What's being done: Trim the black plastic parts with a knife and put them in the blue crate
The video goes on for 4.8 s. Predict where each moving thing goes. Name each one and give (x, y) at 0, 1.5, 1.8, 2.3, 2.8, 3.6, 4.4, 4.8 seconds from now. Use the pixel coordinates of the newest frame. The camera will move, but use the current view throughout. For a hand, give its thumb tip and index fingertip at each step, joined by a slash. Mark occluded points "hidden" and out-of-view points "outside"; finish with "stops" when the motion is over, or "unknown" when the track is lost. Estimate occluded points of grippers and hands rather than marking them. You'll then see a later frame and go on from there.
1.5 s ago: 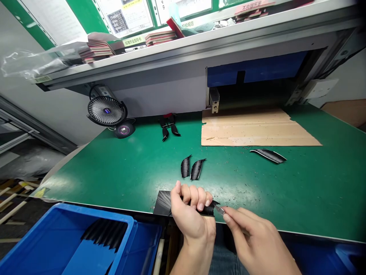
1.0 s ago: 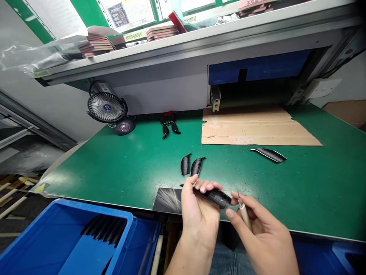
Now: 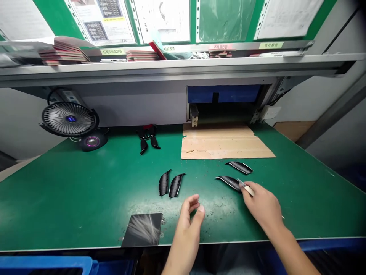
utility knife: (248, 189) (200, 240) (199, 237) (208, 235) (227, 238) (218, 234) (210, 245) (205, 233)
long curved black plastic part: (240, 167) (177, 239) (177, 235) (181, 227) (186, 224) (187, 222) (178, 226) (182, 219)
left hand: (201, 202)/(197, 196) (145, 217)/(158, 240) (146, 215)/(158, 239) (150, 204)/(158, 223) (155, 201)/(163, 221) (163, 197)/(165, 214) (148, 206)/(157, 225) (157, 198)/(159, 214)
right hand: (244, 185)/(244, 183) (202, 246)/(202, 264) (202, 245)/(200, 258) (211, 243)/(207, 234) (215, 224)/(216, 229) (200, 233)/(200, 235) (198, 236)/(200, 249) (203, 246)/(196, 225)

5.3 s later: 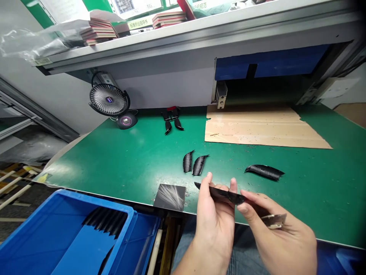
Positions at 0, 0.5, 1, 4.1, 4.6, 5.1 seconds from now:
utility knife: (273, 222) (267, 223) (232, 221) hidden hidden hidden
long curved black plastic part: (222, 196) (218, 195) (211, 204) (261, 177) stops
curved black plastic part: (199, 165) (199, 165) (199, 165) (176, 245) (172, 226) (172, 205)
left hand: (208, 174)/(211, 190) (209, 176)/(204, 186) (181, 176)/(185, 200) (167, 224)/(173, 231) (146, 179)/(148, 177) (147, 180)/(150, 180)
right hand: (242, 204)/(245, 196) (243, 213)/(241, 200) (238, 232)/(228, 218) (186, 254)/(186, 221) (176, 230)/(180, 207) (177, 219)/(182, 201)

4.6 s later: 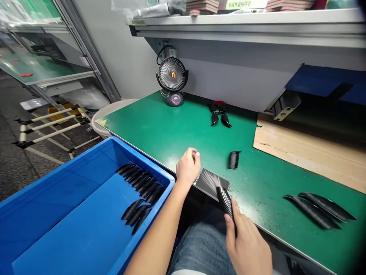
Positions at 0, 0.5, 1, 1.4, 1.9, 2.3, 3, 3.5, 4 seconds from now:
curved black plastic part: (233, 160) (233, 160) (233, 160) (233, 160) (233, 160) (233, 160) (233, 160) (233, 160) (241, 158)
curved black plastic part: (225, 203) (221, 185) (224, 187) (223, 187) (216, 175) (221, 191) (227, 193) (232, 196) (272, 174)
left hand: (197, 153)/(197, 152) (198, 155)/(198, 156) (198, 155)/(198, 156) (198, 156)/(198, 157) (197, 155)/(198, 157) (197, 155)/(197, 157) (198, 156)/(198, 158) (200, 155)/(200, 158) (251, 157)/(252, 157)
right hand: (226, 208)/(231, 191) (225, 200)/(230, 187) (225, 204)/(234, 189) (225, 203)/(234, 189) (230, 205)/(224, 184) (224, 202)/(228, 183) (227, 200)/(230, 183) (237, 206)/(240, 185) (285, 189)/(275, 175)

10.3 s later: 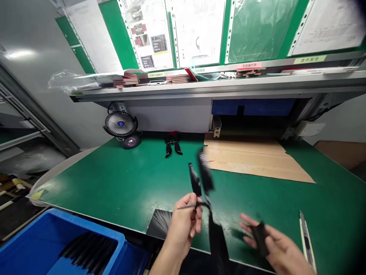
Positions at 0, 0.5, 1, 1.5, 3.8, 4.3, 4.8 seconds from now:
utility knife: (306, 241) (306, 241) (306, 241) (306, 241) hidden (302, 233) (240, 231)
long curved black plastic part: (260, 238) (257, 205) (261, 183) (269, 192) stops
long curved black plastic part: (205, 171) (238, 208) (256, 181) (258, 200) stops
curved black plastic part: (195, 180) (211, 187) (203, 186) (191, 183) (181, 217) (192, 207) (189, 214)
curved black plastic part: (218, 244) (216, 254) (206, 221) (227, 234) hidden (226, 210) (226, 210)
black plastic sprue runner: (200, 205) (221, 226) (209, 217) (213, 202) hidden hidden hidden
left hand: (201, 195)/(203, 203) (205, 210)/(205, 224) (200, 211)/(205, 213) (201, 204)/(203, 204) (184, 228)/(181, 205) (187, 188)/(193, 194) (181, 193)/(183, 195)
right hand: (259, 232)/(243, 220) (261, 207)/(249, 200) (254, 187)/(253, 187) (233, 222)/(225, 214) unknown

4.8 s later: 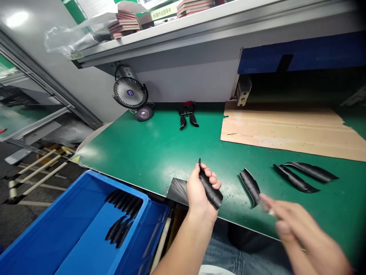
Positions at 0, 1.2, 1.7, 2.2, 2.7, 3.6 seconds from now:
utility knife: (270, 209) (224, 215) (231, 213) (241, 214) (260, 206) (229, 216)
curved black plastic part: (210, 188) (202, 193) (204, 193) (204, 194) (207, 164) (205, 161)
curved black plastic part: (250, 187) (250, 187) (250, 187) (250, 187) (249, 185) (208, 191)
left hand: (200, 166)/(203, 168) (185, 171)/(197, 181) (189, 170)/(196, 174) (204, 179)/(201, 173) (206, 150)/(207, 154) (192, 163)/(201, 171)
right hand: (281, 225)/(267, 204) (229, 222)/(224, 227) (233, 226)/(230, 209) (233, 221)/(228, 208) (258, 205)/(255, 202) (238, 232)/(226, 214)

